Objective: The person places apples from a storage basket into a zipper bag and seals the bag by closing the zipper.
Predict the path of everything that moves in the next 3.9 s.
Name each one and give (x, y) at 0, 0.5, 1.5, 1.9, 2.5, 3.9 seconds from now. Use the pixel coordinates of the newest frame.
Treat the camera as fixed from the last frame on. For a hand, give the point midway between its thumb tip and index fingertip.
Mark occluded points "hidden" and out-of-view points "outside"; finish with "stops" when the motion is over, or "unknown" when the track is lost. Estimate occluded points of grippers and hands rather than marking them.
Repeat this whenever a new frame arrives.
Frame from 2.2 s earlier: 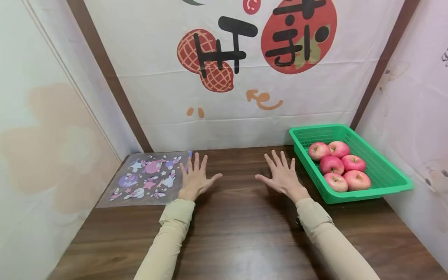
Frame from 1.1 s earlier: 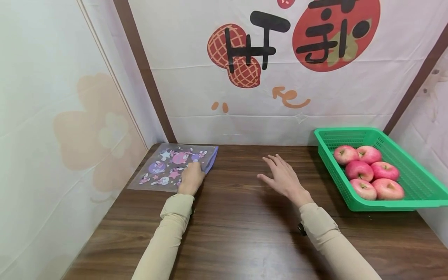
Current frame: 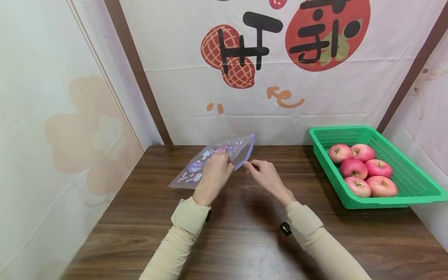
clear zipper bag with cartoon print: (214, 159) (230, 160) (239, 161) (241, 160) stops
left hand: (220, 165) (218, 156) (221, 150) (223, 153) (223, 156) (225, 157)
right hand: (235, 166) (238, 171) (248, 176) (260, 174) (297, 164) (339, 176)

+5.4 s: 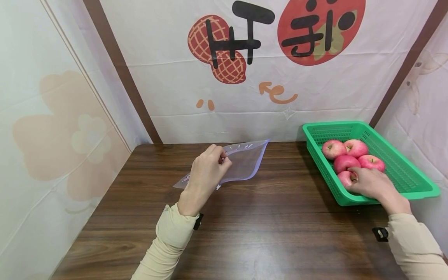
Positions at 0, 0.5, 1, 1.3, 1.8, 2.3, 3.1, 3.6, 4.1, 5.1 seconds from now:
clear zipper bag with cartoon print: (234, 163) (235, 163) (236, 164) (236, 164) (237, 165) (241, 165) (243, 166) (243, 172) (241, 175) (241, 166)
pink apple: (347, 180) (350, 175) (348, 167) (345, 164) (333, 157) (313, 155) (277, 158) (265, 163) (259, 164) hidden
left hand: (214, 160) (215, 161) (216, 162) (217, 162) (219, 163) (222, 164) (225, 163) (227, 165) (228, 165) (221, 158)
right hand: (339, 181) (339, 177) (336, 167) (332, 162) (320, 161) (301, 154) (266, 157) (255, 161) (249, 163) (285, 156)

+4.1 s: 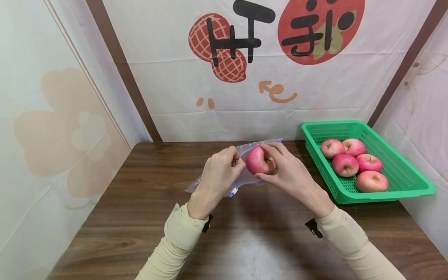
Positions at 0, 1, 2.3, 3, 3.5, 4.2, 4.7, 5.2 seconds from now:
right hand: (249, 161) (285, 154) (330, 155) (349, 161) (355, 164) (364, 181) unknown

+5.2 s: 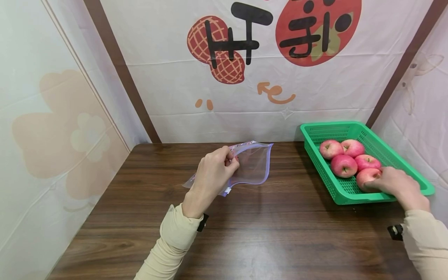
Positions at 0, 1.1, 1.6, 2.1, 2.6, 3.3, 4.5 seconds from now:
clear zipper bag with cartoon print: (242, 166) (242, 166) (242, 167) (242, 167) (242, 166) (242, 167) (234, 173)
large pale red apple: (369, 180) (361, 161) (349, 155) (333, 151) (316, 148) (283, 153) (248, 165)
right hand: (364, 182) (349, 165) (337, 158) (323, 154) (307, 150) (276, 153) (238, 164)

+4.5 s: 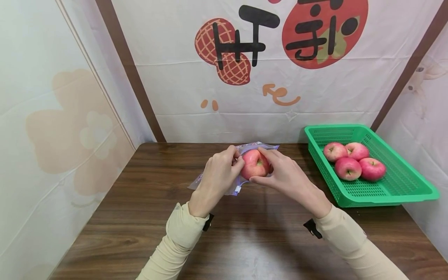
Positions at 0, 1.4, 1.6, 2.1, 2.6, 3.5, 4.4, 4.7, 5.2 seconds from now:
clear zipper bag with cartoon print: (240, 173) (245, 165) stops
right hand: (244, 164) (296, 152) (301, 150) (314, 147) (321, 148) (331, 151) stops

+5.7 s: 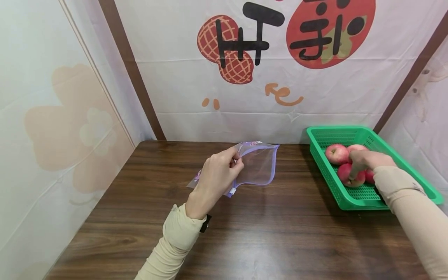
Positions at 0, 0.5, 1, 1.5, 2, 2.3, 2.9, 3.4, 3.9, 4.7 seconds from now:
deep red apple: (351, 175) (352, 173) (350, 164) (348, 159) (341, 150) (336, 146) (318, 141) (302, 142) (283, 150) (260, 162)
right hand: (343, 173) (341, 168) (338, 163) (340, 158) (333, 146) (326, 142) (312, 139) (296, 139) (276, 147) (253, 159)

